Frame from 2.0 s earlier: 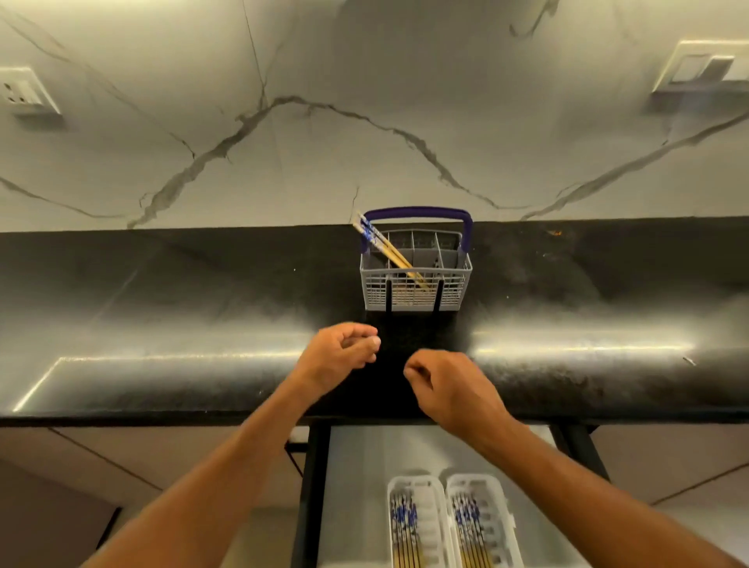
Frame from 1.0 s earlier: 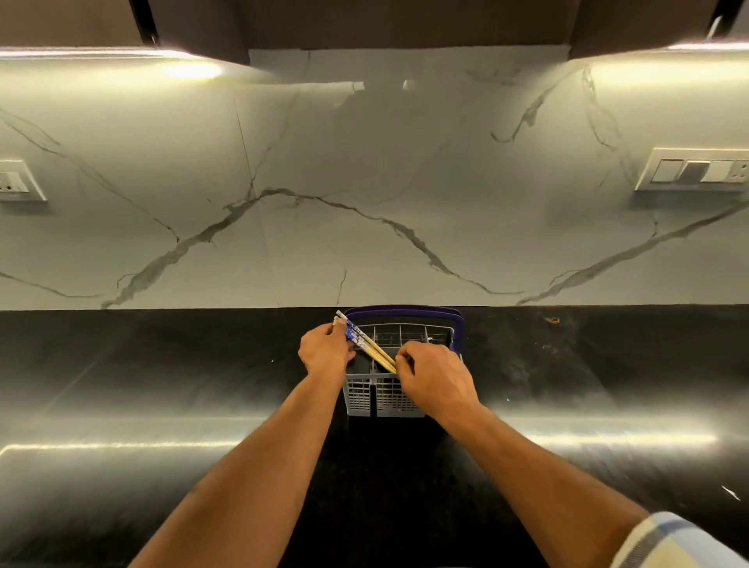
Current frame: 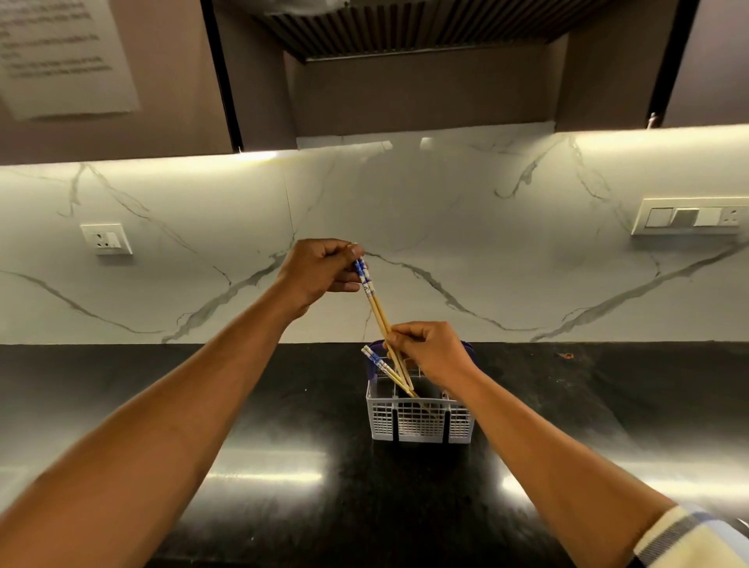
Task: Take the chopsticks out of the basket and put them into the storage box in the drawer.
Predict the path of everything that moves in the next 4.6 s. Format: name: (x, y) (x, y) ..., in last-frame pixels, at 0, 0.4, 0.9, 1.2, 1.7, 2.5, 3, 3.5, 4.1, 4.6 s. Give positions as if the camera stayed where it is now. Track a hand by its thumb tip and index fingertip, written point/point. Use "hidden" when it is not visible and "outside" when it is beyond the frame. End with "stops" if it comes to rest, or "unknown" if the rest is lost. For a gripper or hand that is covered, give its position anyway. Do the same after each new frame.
pair of wooden chopsticks with blue-patterned tops: (382, 321) (411, 361) (448, 541) outside outside outside outside outside hidden hidden
left hand: (359, 251)/(364, 256) (400, 268)/(406, 276) (426, 450)/(431, 466) outside outside outside outside outside (368, 504)/(379, 506) (376, 377)/(382, 381)
right hand: (392, 338)/(386, 335) (417, 381)/(410, 383) outside outside outside outside outside outside (419, 537)/(418, 540) (401, 384)/(399, 384)

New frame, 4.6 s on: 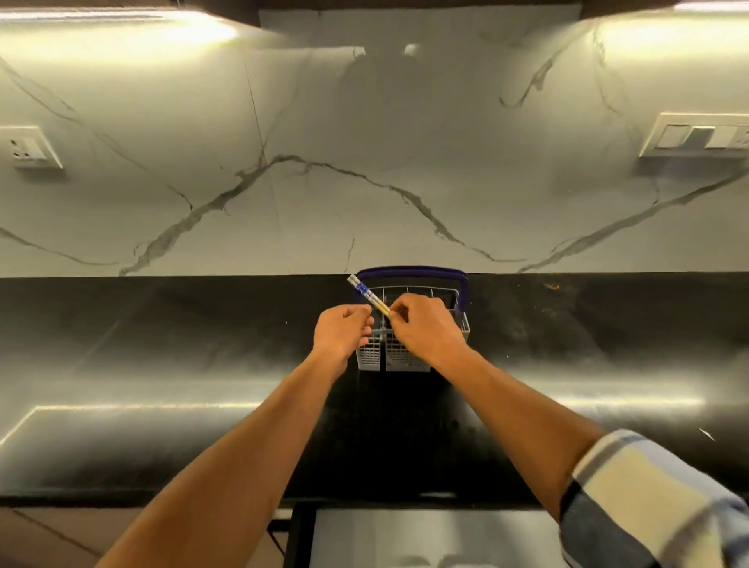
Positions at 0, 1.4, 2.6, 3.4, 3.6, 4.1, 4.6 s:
wooden chopstick with blue-patterned top: (383, 310) (435, 238) (408, 508) outside outside stops
wooden chopstick with blue-patterned top: (385, 308) (439, 236) (511, 515) outside outside outside outside
left hand: (365, 306)/(371, 310) (450, 199)/(452, 197) (416, 539)/(419, 517) outside outside outside outside
right hand: (393, 312)/(390, 313) (450, 225)/(442, 224) (519, 517)/(512, 521) outside outside outside outside

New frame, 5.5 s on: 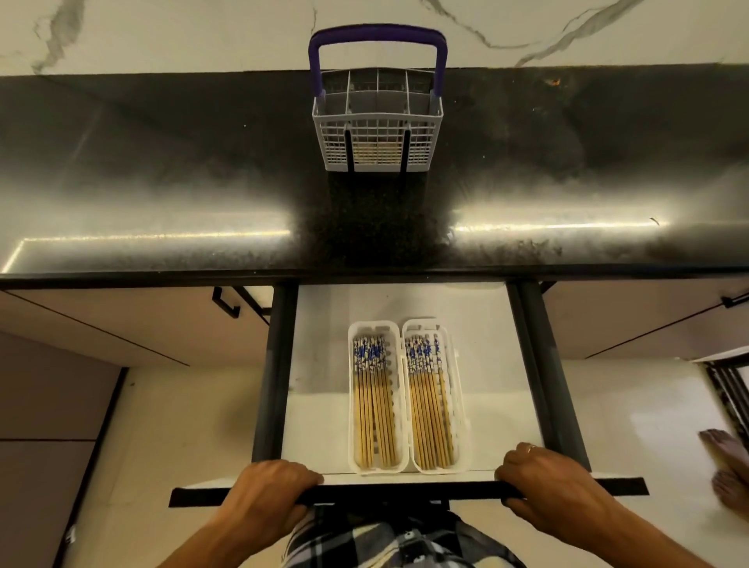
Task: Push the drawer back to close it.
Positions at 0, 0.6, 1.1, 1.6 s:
kitchen drawer with black rails and handle: (406, 386) (403, 334) (399, 315) (395, 301)
left hand: (317, 494)/(329, 476) (322, 384)/(328, 376) (317, 328)/(315, 266) (315, 293)/(313, 238)
right hand: (492, 490)/(484, 475) (476, 383)/(476, 370) (477, 326)/(483, 272) (473, 296)/(478, 246)

